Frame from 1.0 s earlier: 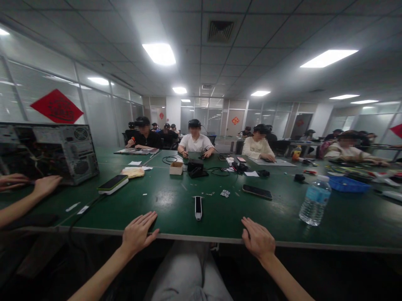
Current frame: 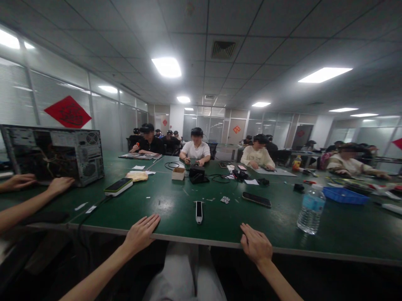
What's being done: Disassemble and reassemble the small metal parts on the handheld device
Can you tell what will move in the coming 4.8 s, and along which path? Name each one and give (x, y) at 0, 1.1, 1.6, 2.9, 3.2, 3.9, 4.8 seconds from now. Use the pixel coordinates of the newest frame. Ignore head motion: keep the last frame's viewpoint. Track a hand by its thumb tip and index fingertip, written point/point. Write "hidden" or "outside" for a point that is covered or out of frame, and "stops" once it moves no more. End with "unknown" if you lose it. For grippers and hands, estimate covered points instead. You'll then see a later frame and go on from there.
left hand: (154, 232)/(162, 220) (153, 231)/(161, 219) (155, 231)/(161, 219) (152, 234)/(159, 220) (174, 217)/(177, 208) (196, 197)/(198, 196) (195, 198)/(198, 198)
right hand: (245, 233)/(240, 226) (245, 233)/(239, 225) (245, 233)/(240, 225) (244, 231)/(239, 224) (226, 196)/(223, 196) (213, 198)/(212, 198) (214, 197)/(213, 199)

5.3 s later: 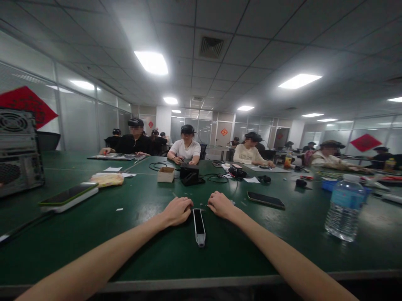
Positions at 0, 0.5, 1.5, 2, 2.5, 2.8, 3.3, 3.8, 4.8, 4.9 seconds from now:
left hand: (189, 208)/(192, 209) (189, 211)/(192, 209) (190, 212)/(192, 210) (189, 213)/(192, 210) (189, 213)/(193, 210) (190, 213)/(193, 210) (195, 206)/(196, 204) (199, 208)/(199, 206) (188, 213)/(190, 211) (189, 214)/(191, 211)
right hand: (209, 205)/(210, 206) (209, 205)/(207, 205) (208, 211)/(206, 211) (208, 212)/(205, 211) (208, 213)/(206, 211) (209, 211)/(206, 210) (202, 206)/(201, 207) (200, 206)/(198, 208) (208, 211)/(205, 212) (207, 212)/(205, 212)

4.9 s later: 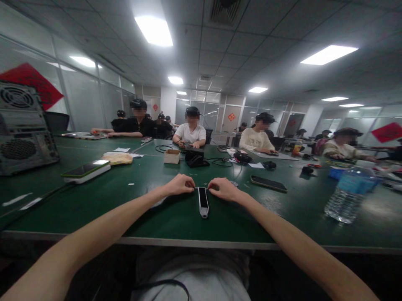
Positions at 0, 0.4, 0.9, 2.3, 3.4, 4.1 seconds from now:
left hand: (193, 191)/(195, 189) (195, 191)/(196, 189) (196, 191)/(197, 189) (197, 188)/(198, 190) (196, 190)/(198, 187) (200, 184)/(201, 183)
right hand: (211, 190)/(209, 190) (211, 190)/(209, 191) (211, 190)/(209, 191) (224, 181)/(222, 182) (213, 184)/(213, 186) (204, 182)/(202, 183)

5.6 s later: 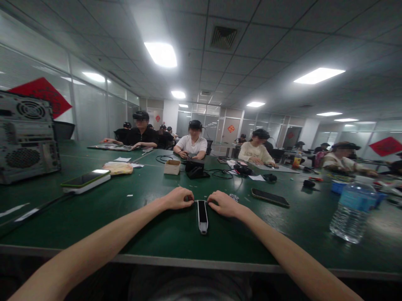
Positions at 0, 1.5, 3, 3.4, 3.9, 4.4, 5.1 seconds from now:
small silver metal bracket: hidden (232, 200) (201, 193) (189, 199) (190, 202) (192, 205) hidden
left hand: (192, 203)/(193, 202) (195, 201)/(195, 201) (199, 192)/(197, 196) (188, 192)/(186, 198) (188, 196)/(187, 203) (191, 201)/(187, 205) (193, 199)/(188, 203)
right hand: (209, 204)/(208, 205) (235, 197)/(233, 198) (207, 195)/(206, 195) (211, 201)/(209, 201) (210, 203)/(209, 204) (209, 204)/(208, 205) (238, 193)/(237, 193)

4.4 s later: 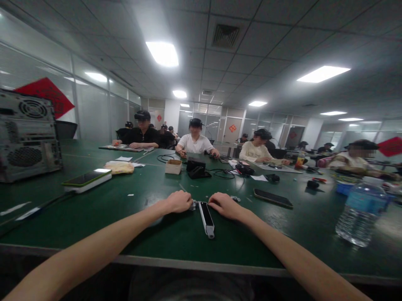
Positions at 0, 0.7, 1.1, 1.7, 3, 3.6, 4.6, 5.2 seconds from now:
small silver metal bracket: (236, 198) (236, 198) (233, 199) hidden (213, 208) stops
right hand: (210, 204)/(209, 206) (240, 193)/(239, 193) (235, 200)/(233, 200) (214, 205)/(211, 206) (212, 203)/(207, 201) (210, 205)/(206, 203) (223, 197)/(219, 194) (223, 201)/(219, 201)

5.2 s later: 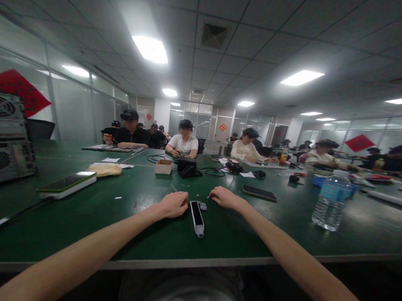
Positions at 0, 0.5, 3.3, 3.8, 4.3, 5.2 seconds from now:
right hand: (213, 199)/(210, 199) (215, 200)/(212, 200) (204, 199)/(201, 198) (203, 197)/(199, 197) (205, 198)/(201, 198) (205, 203)/(201, 204)

